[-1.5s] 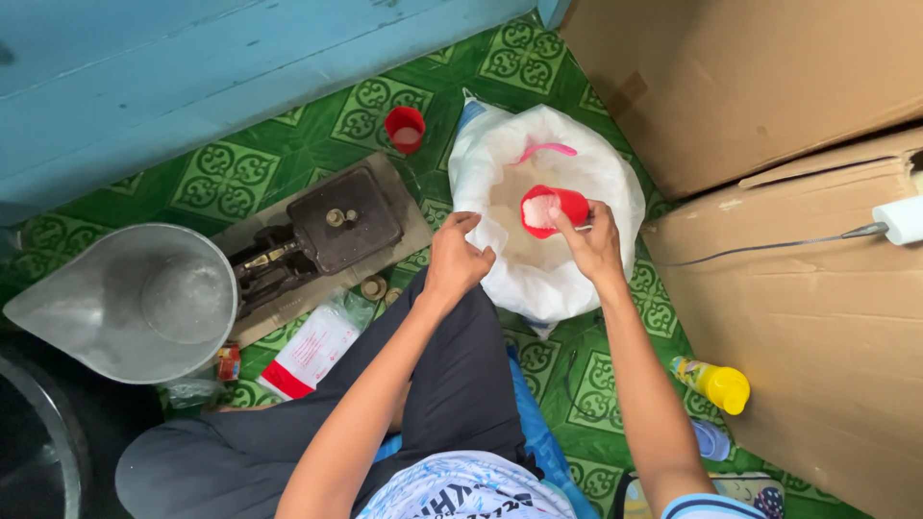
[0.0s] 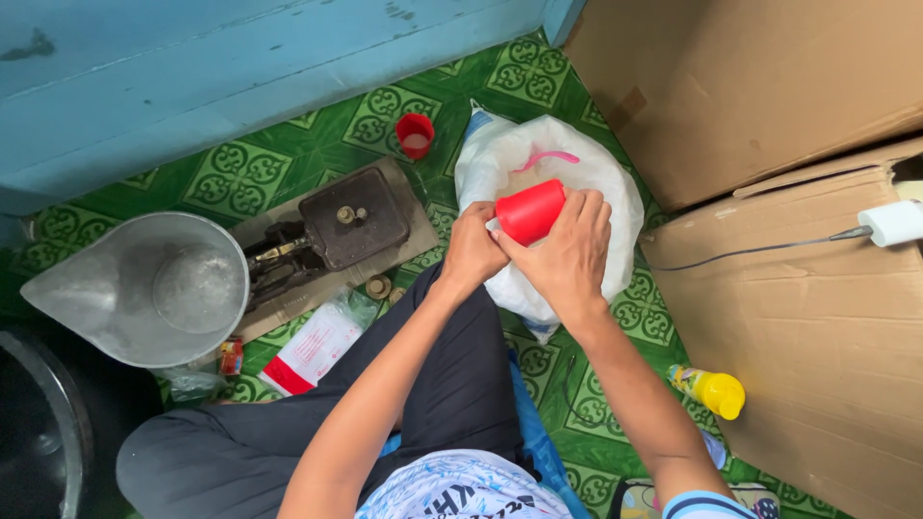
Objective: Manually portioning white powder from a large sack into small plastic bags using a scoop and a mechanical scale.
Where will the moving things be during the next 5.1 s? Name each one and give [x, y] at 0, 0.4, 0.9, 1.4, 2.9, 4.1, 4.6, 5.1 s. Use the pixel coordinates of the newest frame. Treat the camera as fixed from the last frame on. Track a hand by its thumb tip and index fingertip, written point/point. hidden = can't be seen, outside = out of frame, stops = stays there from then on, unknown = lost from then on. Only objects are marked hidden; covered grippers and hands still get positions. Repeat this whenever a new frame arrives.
red plastic cup: [531, 212] [547, 214] [551, 223] [530, 238] [555, 216] [525, 215] [539, 215] [538, 217]
left hand: [507, 234]/[506, 214] [505, 248]/[499, 216] [481, 257]/[478, 218] [484, 260]/[481, 223] [510, 247]/[503, 209] [504, 240]/[501, 217] [496, 250]/[493, 214] [481, 257]/[485, 215]
right hand: [496, 236]/[558, 196] [522, 222]/[577, 205] [529, 235]/[567, 222] [506, 242]/[550, 237] [535, 223]/[583, 209] [489, 234]/[556, 194] [518, 219]/[570, 204] [523, 227]/[556, 219]

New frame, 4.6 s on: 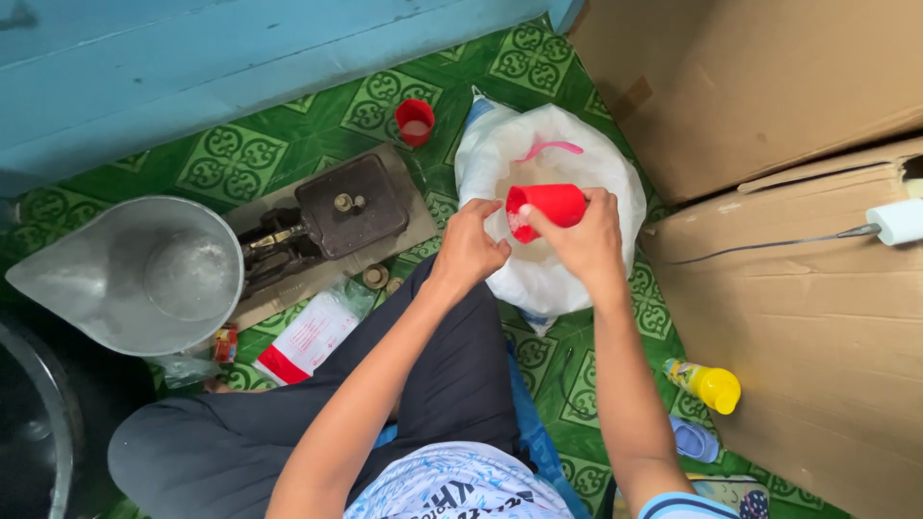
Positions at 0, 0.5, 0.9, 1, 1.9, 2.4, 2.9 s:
red plastic cup: [547, 209] [542, 211] [517, 211] [519, 213] [578, 208] [550, 211] [538, 206]
small clear plastic bag: [496, 226] [483, 229] [497, 228] [498, 230] [515, 222] [504, 223] [495, 221]
right hand: [526, 213]/[578, 199] [526, 221]/[560, 213] [493, 224]/[533, 213] [496, 223]/[531, 217] [565, 215]/[605, 203] [514, 227]/[581, 195] [503, 228]/[570, 184]

